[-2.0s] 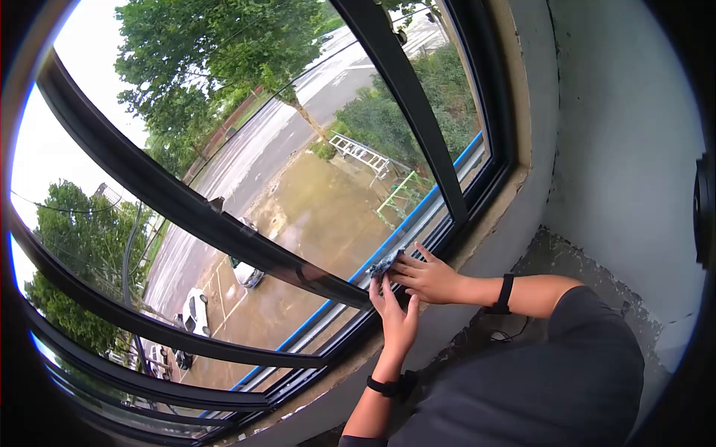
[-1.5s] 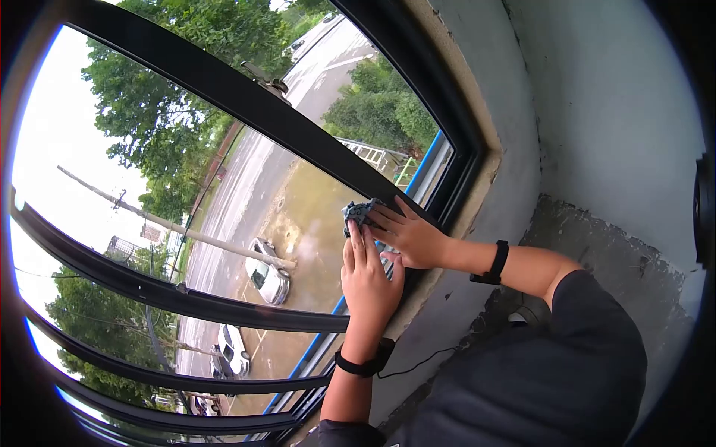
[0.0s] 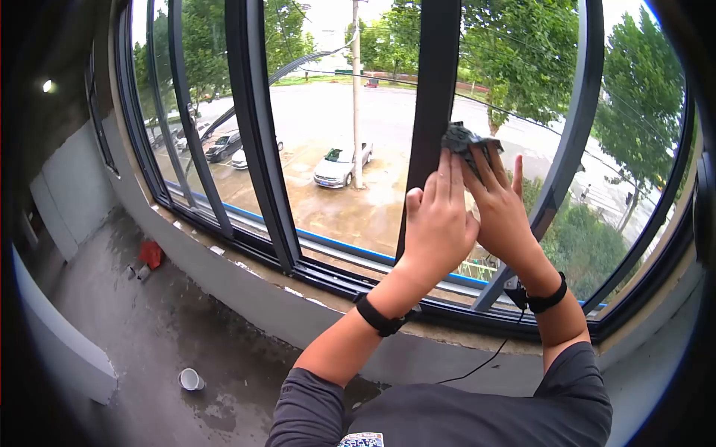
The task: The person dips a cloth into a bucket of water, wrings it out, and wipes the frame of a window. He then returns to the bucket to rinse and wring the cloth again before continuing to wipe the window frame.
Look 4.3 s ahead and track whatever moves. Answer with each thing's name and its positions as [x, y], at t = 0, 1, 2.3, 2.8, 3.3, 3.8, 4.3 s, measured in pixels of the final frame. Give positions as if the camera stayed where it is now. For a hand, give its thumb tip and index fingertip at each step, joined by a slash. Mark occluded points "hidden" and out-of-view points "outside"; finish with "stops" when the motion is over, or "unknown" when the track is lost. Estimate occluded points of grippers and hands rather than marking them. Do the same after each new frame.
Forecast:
blue-grey cloth: [468, 145] [495, 120] [626, 24] [685, 128] [667, 115] [546, 5] [494, 30]
left hand: [465, 213]/[451, 157] [472, 189]/[483, 123] [609, 48]/[629, 24] [668, 153]/[683, 123] [648, 148]/[666, 112] [529, 56]/[538, 1] [481, 103]/[475, 39]
right hand: [469, 205]/[461, 156] [497, 180]/[488, 137] [622, 47]/[610, 17] [678, 150]/[681, 128] [660, 145]/[664, 120] [557, 48]/[546, 7] [510, 76]/[493, 42]

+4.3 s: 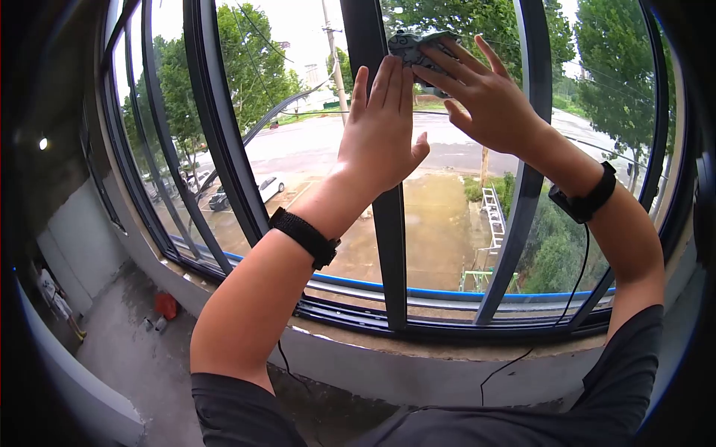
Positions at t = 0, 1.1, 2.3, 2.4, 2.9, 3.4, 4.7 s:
blue-grey cloth: [421, 54] [637, 169] [414, 99] [417, 101] [449, 193] hidden [588, 99]
left hand: [423, 131]/[403, 70] [608, 220]/[630, 173] [399, 188]/[390, 129] [406, 197]/[394, 138] [441, 206]/[443, 143] [551, 230]/[570, 190] [591, 161]/[587, 98]
right hand: [449, 95]/[421, 67] [627, 211]/[634, 177] [422, 165]/[408, 115] [418, 169]/[409, 117] [440, 246]/[436, 215] [535, 252]/[536, 224] [571, 153]/[581, 107]

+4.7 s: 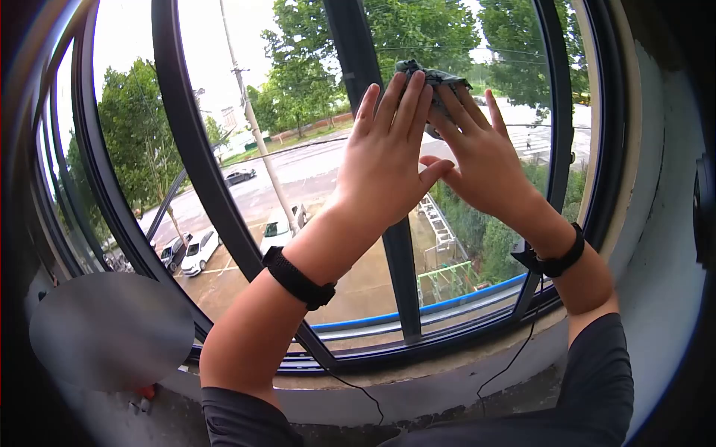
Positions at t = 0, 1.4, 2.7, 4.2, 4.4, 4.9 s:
blue-grey cloth: [430, 87] [347, 343] [504, 305] [316, 303] [319, 304] [343, 309]
left hand: [449, 160]/[424, 87] [354, 378]/[340, 350] [505, 341]/[506, 311] [332, 350]/[310, 318] [332, 356]/[314, 324] [357, 350]/[348, 319]
right hand: [425, 158]/[423, 101] [354, 370]/[350, 351] [496, 338]/[504, 311] [326, 345]/[316, 314] [330, 345]/[323, 314] [358, 345]/[347, 320]

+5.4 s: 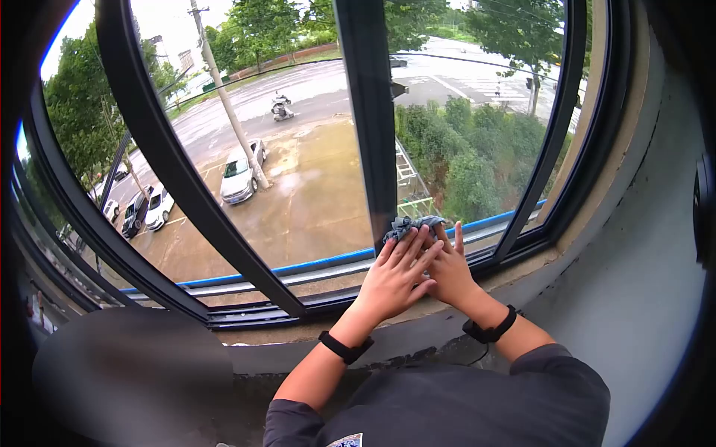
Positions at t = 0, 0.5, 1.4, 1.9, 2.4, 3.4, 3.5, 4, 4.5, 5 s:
blue-grey cloth: [412, 228] [493, 218] [468, 251] [387, 245] [282, 253] [438, 266] [458, 255] [483, 243] [466, 237] [365, 226]
left hand: [430, 283]/[439, 244] [500, 262]/[520, 233] [471, 292]/[491, 266] [402, 288]/[414, 258] [309, 297]/[299, 263] [443, 309]/[455, 282] [461, 300]/[475, 273] [490, 280]/[504, 254] [475, 278]/[488, 251] [388, 277]/[391, 242]
right hand: [414, 272]/[408, 239] [478, 258]/[483, 223] [457, 285]/[462, 257] [396, 280]/[387, 250] [303, 297]/[283, 266] [439, 296]/[434, 273] [455, 288]/[453, 263] [473, 278]/[479, 246] [460, 275]/[461, 243] [381, 272]/[369, 239]

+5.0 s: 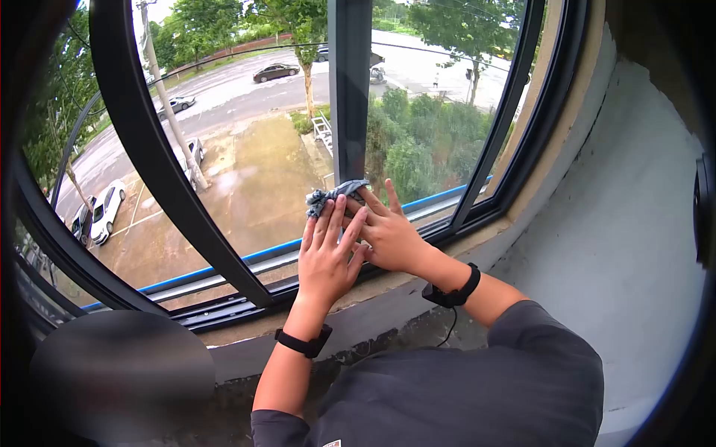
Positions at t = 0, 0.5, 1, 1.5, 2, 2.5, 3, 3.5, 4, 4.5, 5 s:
blue-grey cloth: [335, 197] [261, 253] [304, 248] [411, 222] [441, 217] [443, 208] [332, 229] [248, 271] [242, 321] [278, 315] [395, 260]
black sliding window sash with latch: [319, 89] [319, 89] [319, 89] [319, 89] [319, 89] [319, 89] [331, 71] [296, 78] [209, 102] [188, 98] [319, 221]
left hand: [362, 246]/[364, 209] [285, 291]/[277, 261] [325, 291]/[324, 260] [422, 259]/[430, 230] [454, 249]/[460, 224] [454, 245]/[458, 214] [339, 253]/[344, 229] [252, 287]/[254, 272] [245, 336]/[247, 326] [281, 329]/[283, 320] [390, 274]/[400, 262]
right hand: [353, 243]/[338, 210] [289, 290]/[263, 265] [324, 291]/[308, 259] [414, 258]/[411, 228] [438, 248]/[441, 221] [444, 241]/[443, 217] [476, 191]/[488, 176] [453, 191]/[466, 182] [384, 220]/[405, 201] [358, 247]/[370, 214] [497, 173]/[506, 157]

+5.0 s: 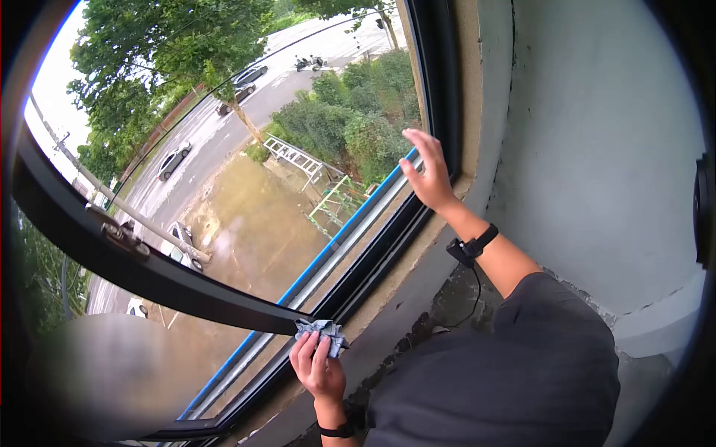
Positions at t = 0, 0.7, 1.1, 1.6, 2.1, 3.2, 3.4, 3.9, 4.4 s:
blue-grey cloth: [322, 336] [375, 263] [403, 247] [373, 277] [378, 288] outside outside outside hidden
dark grey sliding window sash: [246, 123] [246, 123] [246, 123] [231, 111] [209, 149] [159, 419] [159, 419] [159, 419] hidden
left hand: [326, 350]/[326, 339] [376, 282]/[381, 264] [400, 266]/[411, 247] [374, 299]/[380, 276] [382, 311]/[384, 287] outside outside outside unknown
right hand: [403, 161]/[405, 133] [416, 121]/[438, 100] [407, 143]/[420, 110] [438, 112]/[443, 97] [398, 147]/[408, 122] [323, 434]/[295, 434] outside/[336, 444] outside outside

